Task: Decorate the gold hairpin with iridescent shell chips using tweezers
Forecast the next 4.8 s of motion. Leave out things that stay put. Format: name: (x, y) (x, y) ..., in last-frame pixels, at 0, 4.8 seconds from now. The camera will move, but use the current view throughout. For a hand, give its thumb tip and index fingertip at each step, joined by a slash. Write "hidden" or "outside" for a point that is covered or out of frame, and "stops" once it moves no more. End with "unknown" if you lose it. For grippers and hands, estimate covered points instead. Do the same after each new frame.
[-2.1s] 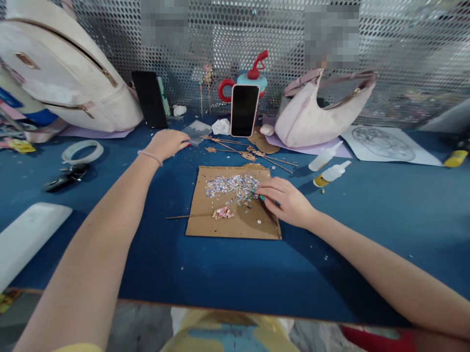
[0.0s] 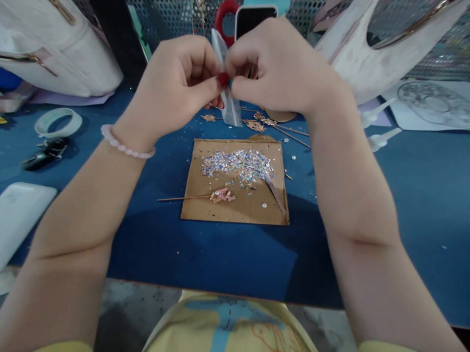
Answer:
clear zip bag of white beads: (228, 86) (198, 87)
left hand: (235, 82)/(218, 93) (193, 102)/(199, 129)

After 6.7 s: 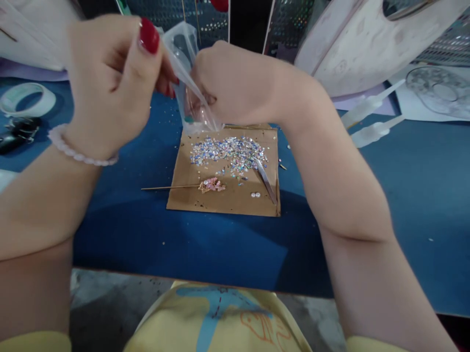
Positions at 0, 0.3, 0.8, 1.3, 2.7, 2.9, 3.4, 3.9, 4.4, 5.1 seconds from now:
clear zip bag of white beads: (192, 83) (195, 77) (194, 69) (201, 81) (170, 71) (169, 73) (166, 75) (161, 80) (163, 86) (165, 88)
left hand: (142, 35)/(170, 80) (178, 61)/(193, 53) (178, 73)/(177, 85) (185, 93)/(190, 97) (146, 32)/(161, 66) (148, 38)/(158, 70) (141, 36)/(154, 54) (133, 21)/(143, 51) (154, 41)/(156, 62) (169, 63)/(167, 63)
right hand: (201, 105)/(218, 102) (208, 101)/(220, 92) (211, 69)/(195, 74) (218, 71)/(208, 84) (208, 80)/(205, 82) (204, 79)/(203, 83) (207, 79)/(204, 89) (205, 82)/(202, 95) (192, 87)/(184, 96) (180, 93)/(187, 101)

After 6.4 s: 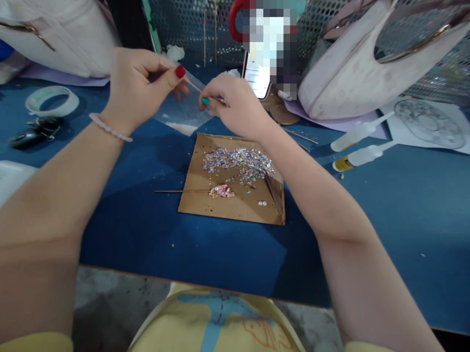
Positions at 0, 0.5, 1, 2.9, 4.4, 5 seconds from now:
clear zip bag of white beads: (184, 102) (184, 102) (185, 102) (192, 93) stops
left hand: (188, 74)/(189, 88) (186, 69)/(188, 83) (181, 62)/(187, 80) (187, 97)/(163, 61) (203, 145)/(204, 145) (206, 145)/(204, 146)
right hand: (210, 106)/(205, 114) (209, 106)/(210, 114) (215, 105)/(214, 114) (226, 110)/(217, 118) (227, 134)/(220, 141) (228, 114)/(222, 122)

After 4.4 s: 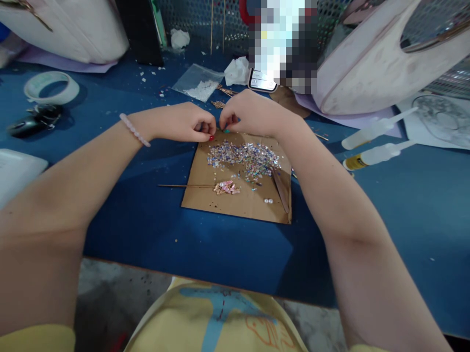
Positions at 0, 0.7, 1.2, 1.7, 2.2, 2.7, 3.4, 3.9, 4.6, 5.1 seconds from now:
metal tweezers: (280, 191) (280, 191) (280, 191) (280, 192) (282, 190) (298, 181) (296, 211) (303, 165) (234, 126) (234, 130)
left hand: (208, 138)/(208, 138) (211, 139)/(209, 139) (212, 137)/(211, 139) (209, 143)/(208, 141) (210, 142)/(209, 140) (212, 129)/(207, 130) (270, 172)/(251, 182) (258, 152)/(245, 156) (212, 98)/(214, 107) (216, 103)/(217, 110)
right hand: (233, 127)/(225, 134) (236, 105)/(229, 114) (259, 144)/(264, 150) (274, 179)/(283, 175) (279, 175)/(284, 171) (290, 161)/(301, 149) (284, 169)/(281, 172) (279, 173)/(275, 153) (231, 135)/(225, 133) (228, 137)/(223, 136)

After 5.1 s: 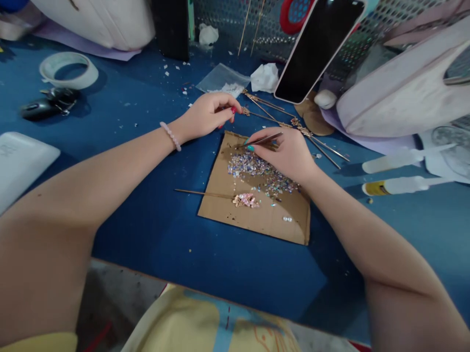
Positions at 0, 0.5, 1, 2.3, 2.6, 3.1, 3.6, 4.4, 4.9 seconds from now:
metal tweezers: (261, 141) (260, 141) (265, 141) (302, 201) (302, 201) (301, 202) (304, 201) stops
left hand: (242, 109)/(240, 115) (245, 109)/(239, 115) (236, 111)/(239, 115) (239, 132)/(244, 137) stops
right hand: (251, 146)/(245, 144) (250, 147)/(245, 146) (254, 148)/(248, 146) (280, 202)/(274, 208) stops

